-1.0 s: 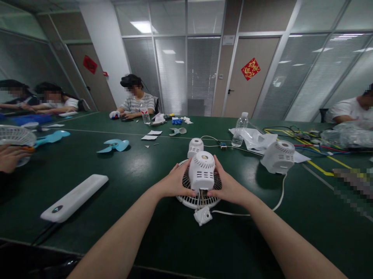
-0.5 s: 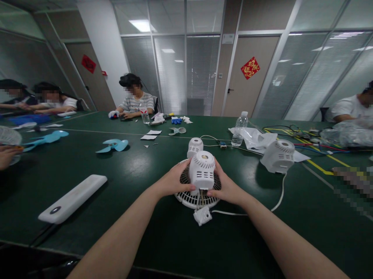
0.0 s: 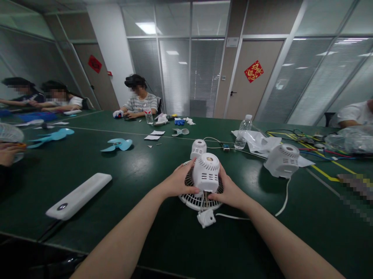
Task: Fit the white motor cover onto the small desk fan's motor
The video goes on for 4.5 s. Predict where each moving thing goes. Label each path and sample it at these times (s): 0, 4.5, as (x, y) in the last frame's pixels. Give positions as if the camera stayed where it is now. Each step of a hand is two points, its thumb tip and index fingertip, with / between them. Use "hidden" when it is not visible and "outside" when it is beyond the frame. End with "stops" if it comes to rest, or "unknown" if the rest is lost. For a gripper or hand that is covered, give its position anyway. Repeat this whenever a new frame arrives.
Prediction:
white desk fan with grille and motor: (201, 200) (256, 201)
white vented motor cover: (206, 172) (293, 152)
left hand: (198, 191)/(196, 157) (185, 166)/(187, 159)
right hand: (209, 196)/(217, 159) (273, 213)/(267, 180)

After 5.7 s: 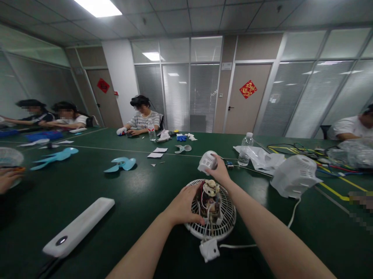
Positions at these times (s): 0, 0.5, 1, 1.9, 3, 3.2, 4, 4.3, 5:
white desk fan with grille and motor: (210, 208) (211, 212) (213, 223) (212, 222) (217, 233) (216, 232) (212, 223) stops
white vented motor cover: (207, 163) (232, 178) (217, 192) (216, 193) (214, 200) (214, 201) (215, 195) stops
left hand: (205, 225)/(203, 182) (210, 224)/(206, 184) (208, 222)/(206, 187) (210, 222)/(203, 182) (212, 223)/(202, 188) (212, 224)/(204, 189) (208, 214)/(206, 180) stops
right hand: (207, 170)/(212, 154) (236, 192)/(251, 168) (221, 205)/(234, 177) (221, 207)/(232, 181) (222, 222)/(227, 183) (223, 222)/(226, 182) (221, 212)/(225, 182) stops

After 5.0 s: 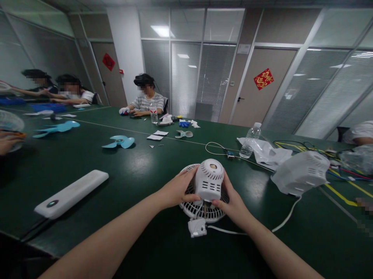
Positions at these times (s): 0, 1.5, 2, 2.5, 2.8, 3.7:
left hand: (200, 199)/(200, 166) (200, 201)/(200, 166) (201, 200)/(202, 168) (199, 200)/(201, 168) (198, 200)/(200, 168) (179, 163)/(181, 161)
right hand: (212, 199)/(223, 168) (214, 200)/(221, 169) (215, 199)/(222, 169) (214, 202)/(221, 169) (215, 203)/(221, 170) (209, 209)/(223, 169)

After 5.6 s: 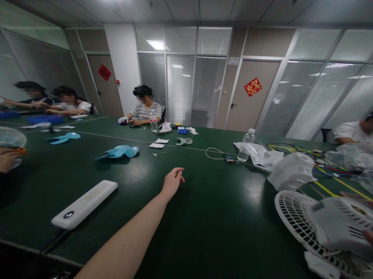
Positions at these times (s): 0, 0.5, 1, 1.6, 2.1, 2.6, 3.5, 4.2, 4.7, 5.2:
white desk fan with grille and motor: hidden (321, 227) (321, 227) (321, 227) (321, 227) (321, 227) (321, 227) (321, 227) (315, 225) (217, 207)
white vented motor cover: (294, 168) (294, 168) (294, 168) (294, 168) (294, 168) (264, 165) (213, 158) (200, 154) stops
white vented motor cover: hidden hidden (324, 148) (301, 151) (300, 156) (268, 152) (218, 147) (205, 144) stops
white vented motor cover: (284, 184) (284, 184) (284, 184) (284, 184) (284, 184) (255, 179) (209, 171) (197, 165) stops
left hand: (181, 171)/(183, 170) (182, 171)/(184, 169) (181, 170)/(183, 169) (180, 170)/(182, 168) (180, 171)/(182, 168) (181, 170)/(182, 169) (182, 173)/(184, 170) (186, 177)/(187, 173) (187, 177)/(188, 173) (189, 178)/(191, 175)

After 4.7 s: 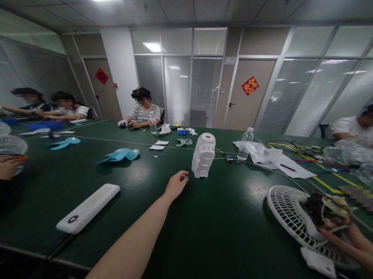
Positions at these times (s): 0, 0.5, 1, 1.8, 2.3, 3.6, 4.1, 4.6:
white desk fan with grille and motor: (315, 219) (219, 206) (199, 201) (203, 196) (203, 196) (204, 210) stops
white vented motor cover: (205, 145) (205, 145) (205, 145) (205, 145) (205, 141) (206, 184) stops
left hand: (188, 178)/(189, 174) (191, 178)/(192, 175) (186, 173)/(188, 172) (188, 175)/(188, 172) (188, 174)/(188, 172) (202, 204)/(200, 166) (201, 203)/(202, 167) (197, 204)/(201, 171)
right hand: (324, 230)/(334, 203) (222, 217)/(230, 190) (203, 209)/(209, 184) (222, 170)/(221, 155) (203, 148)/(207, 132) (211, 200)/(218, 171) stops

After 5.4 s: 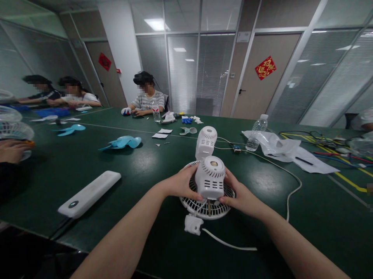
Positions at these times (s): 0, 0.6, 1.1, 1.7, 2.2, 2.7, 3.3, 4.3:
left hand: (199, 199)/(205, 163) (201, 199)/(208, 166) (203, 200)/(208, 165) (198, 197)/(202, 165) (199, 198)/(204, 164) (199, 197)/(205, 165) (198, 199)/(205, 165) (198, 181)/(201, 163)
right hand: (219, 199)/(222, 164) (219, 199)/(221, 165) (219, 200)/(221, 167) (216, 196)/(218, 171) (218, 200)/(221, 168) (217, 197)/(220, 167) (218, 197)/(220, 167) (213, 202)/(222, 163)

